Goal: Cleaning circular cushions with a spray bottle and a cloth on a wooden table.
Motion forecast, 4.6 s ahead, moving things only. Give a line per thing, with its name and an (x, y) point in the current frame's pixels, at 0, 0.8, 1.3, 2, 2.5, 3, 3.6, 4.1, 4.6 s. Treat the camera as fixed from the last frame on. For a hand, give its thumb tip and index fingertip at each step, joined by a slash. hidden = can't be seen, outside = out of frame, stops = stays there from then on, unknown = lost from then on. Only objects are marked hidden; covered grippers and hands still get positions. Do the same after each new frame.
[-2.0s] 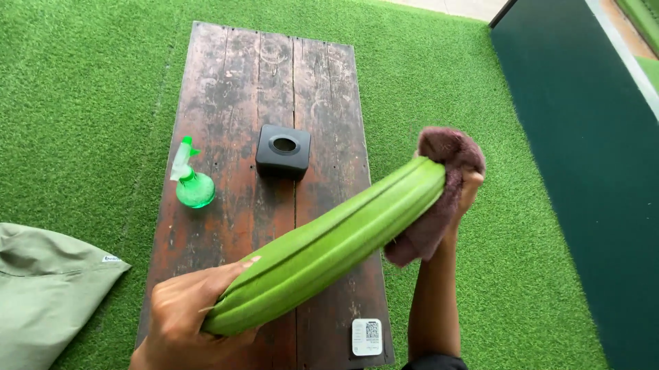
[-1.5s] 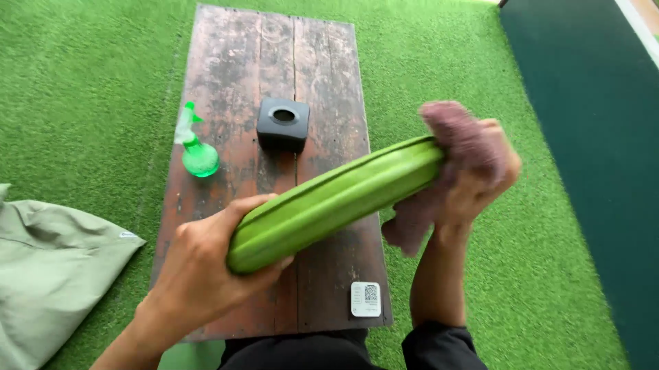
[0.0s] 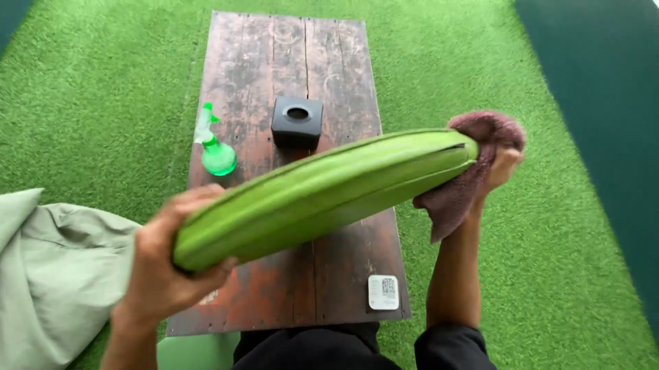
round green cushion: (324, 197) (303, 196) (326, 205) (340, 158) (334, 189) (356, 197) (332, 204) (373, 192) (362, 192)
purple cleaning cloth: (474, 164) (425, 144) (416, 166) (443, 116) (435, 150) (504, 168) (425, 165) (515, 153) (364, 205)
left hand: (236, 262)/(219, 204) (250, 246)/(224, 199) (327, 242)/(310, 170) (291, 209)/(271, 160) (294, 242)/(274, 199) (272, 257)/(261, 199) (320, 249)/(316, 192) (290, 258)/(277, 191) (341, 233)/(334, 181)
right hand: (517, 155)/(472, 127) (456, 127)/(438, 129) (439, 173)/(436, 137) (470, 114)/(470, 102) (468, 147)/(443, 138) (529, 146)/(486, 129) (422, 140)/(417, 156) (531, 130)/(499, 128) (335, 219)/(350, 205)

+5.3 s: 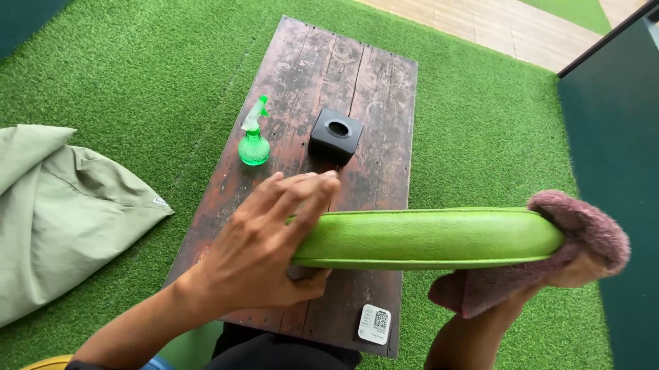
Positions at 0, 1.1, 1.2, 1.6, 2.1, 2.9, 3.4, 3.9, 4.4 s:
round green cushion: (417, 238) (387, 214) (386, 223) (377, 227) (373, 225) (415, 209) (380, 247) (381, 231) (362, 227)
purple cleaning cloth: (551, 250) (513, 206) (523, 223) (475, 212) (478, 200) (367, 248) (510, 226) (380, 242) (490, 242)
left hand: (334, 270)/(338, 187) (311, 246)/(309, 200) (301, 253)/(299, 201) (374, 260)/(370, 195) (316, 271)/(308, 228) (314, 303)/(305, 257) (305, 301)/(315, 253) (342, 236)/(359, 214) (304, 241)/(291, 201)
right hand: (572, 240)/(547, 202) (528, 207)/(499, 173) (529, 222)/(512, 190) (482, 222)/(487, 202) (499, 188)/(485, 176) (368, 278)/(352, 258) (544, 232)/(502, 191) (352, 276)/(370, 238) (518, 235)/(502, 232)

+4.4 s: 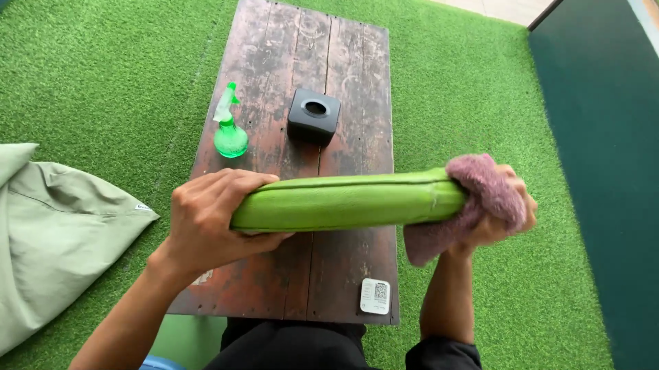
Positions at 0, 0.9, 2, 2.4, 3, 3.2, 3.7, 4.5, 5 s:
round green cushion: (348, 202) (377, 214) (364, 181) (381, 209) (356, 190) (360, 189) (351, 198) (377, 206) (354, 189)
purple cleaning cloth: (474, 200) (495, 195) (483, 171) (496, 209) (467, 192) (480, 177) (455, 181) (449, 200) (478, 179)
left hand: (292, 224)/(272, 185) (297, 260)/(303, 214) (298, 223)/(291, 172) (326, 246)/(327, 179) (296, 234)/(282, 178) (298, 229)/(285, 174) (303, 241)/(291, 191) (379, 230)/(363, 169) (293, 218)/(269, 161)
right hand: (498, 190)/(483, 189) (512, 168)/(502, 149) (506, 160)/(506, 146) (521, 182)/(504, 165) (494, 176)/(478, 146) (488, 185)/(480, 157) (461, 156)/(463, 134) (462, 197)/(464, 181) (499, 165)/(471, 132)

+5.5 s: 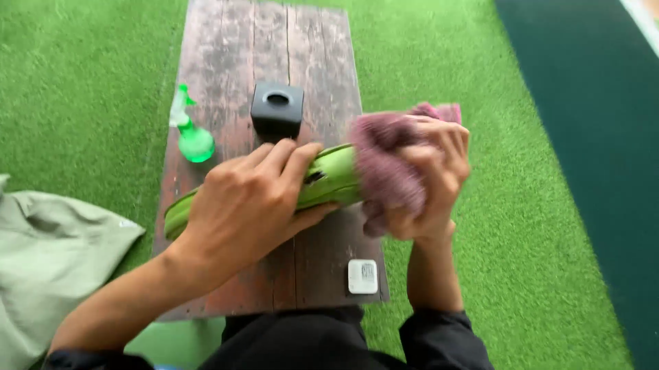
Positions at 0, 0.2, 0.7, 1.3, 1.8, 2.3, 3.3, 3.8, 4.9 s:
round green cushion: (319, 182) (306, 191) (341, 197) (312, 178) (335, 174) (319, 190) (320, 201) (316, 217) (324, 205)
purple cleaning cloth: (393, 164) (388, 173) (491, 178) (348, 158) (470, 147) (369, 169) (447, 159) (420, 187) (468, 162)
left hand: (334, 211)/(309, 159) (317, 216)/(297, 164) (267, 240)/(242, 180) (318, 206)/(303, 166) (265, 229)/(239, 151) (300, 232)/(288, 168) (255, 275)/(219, 240) (279, 272)/(266, 202) (258, 276)/(242, 205)
right hand: (395, 197)/(395, 160) (387, 197)/(388, 153) (512, 153)/(492, 131) (357, 179)/(355, 141) (488, 121)/(464, 117) (358, 191)/(369, 157) (471, 135)/(447, 132) (441, 148)/(427, 160) (488, 147)/(467, 139)

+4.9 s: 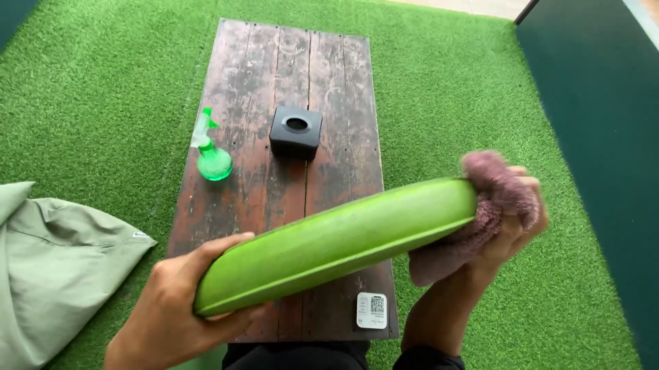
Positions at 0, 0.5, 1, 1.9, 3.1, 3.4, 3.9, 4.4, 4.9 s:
round green cushion: (336, 247) (339, 239) (344, 237) (315, 212) (301, 207) (319, 207) (309, 221) (323, 222) (336, 247)
purple cleaning cloth: (484, 211) (439, 211) (494, 231) (442, 178) (424, 164) (457, 179) (365, 203) (459, 205) (422, 220)
left hand: (265, 317)/(254, 242) (298, 303)/(278, 242) (262, 293)/(250, 212) (250, 265)/(224, 222) (231, 263)/(205, 224) (251, 266)/(227, 189) (313, 245)/(295, 199) (248, 270)/(226, 216) (316, 277)/(307, 212)
right hand: (505, 197)/(483, 187) (456, 197)/(434, 178) (531, 208)/(510, 190) (463, 146)/(444, 128) (430, 126)/(416, 109) (480, 146)/(458, 134) (359, 203)/(370, 183) (466, 175)/(464, 159) (417, 230)/(418, 205)

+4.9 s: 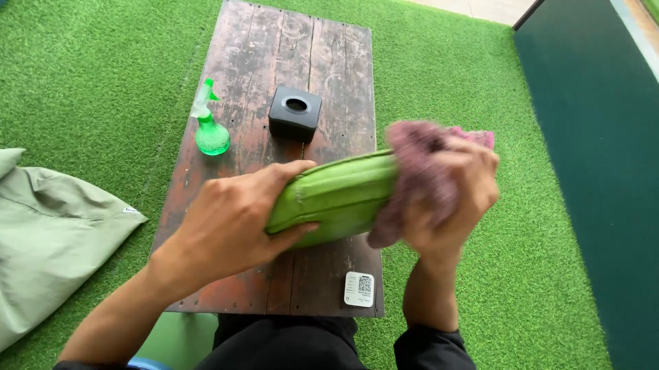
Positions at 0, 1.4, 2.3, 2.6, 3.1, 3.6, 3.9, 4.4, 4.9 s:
round green cushion: (338, 200) (328, 184) (299, 187) (295, 199) (324, 246) (304, 239) (305, 230) (294, 237) (294, 237)
purple cleaning cloth: (420, 177) (410, 165) (419, 185) (425, 218) (461, 176) (410, 206) (385, 209) (347, 222) (347, 224)
green spray bottle: (210, 126) (210, 126) (210, 126) (210, 126) (210, 126) (210, 126) (210, 126) (210, 126) (192, 170)
left hand: (316, 230)/(311, 168) (304, 208)/(279, 149) (225, 226)/(195, 178) (184, 244)/(154, 208) (222, 342)/(209, 281) (251, 317)/(266, 314) (234, 321)/(262, 283) (226, 138)/(184, 106) (203, 148)/(206, 138)
right hand: (415, 184)/(416, 165) (406, 196)/(419, 171) (437, 157)/(439, 127) (432, 150)/(427, 149) (408, 178)/(414, 175) (417, 184)/(401, 182) (372, 198)/(364, 183) (319, 213)/(330, 196) (320, 211)/(330, 197)

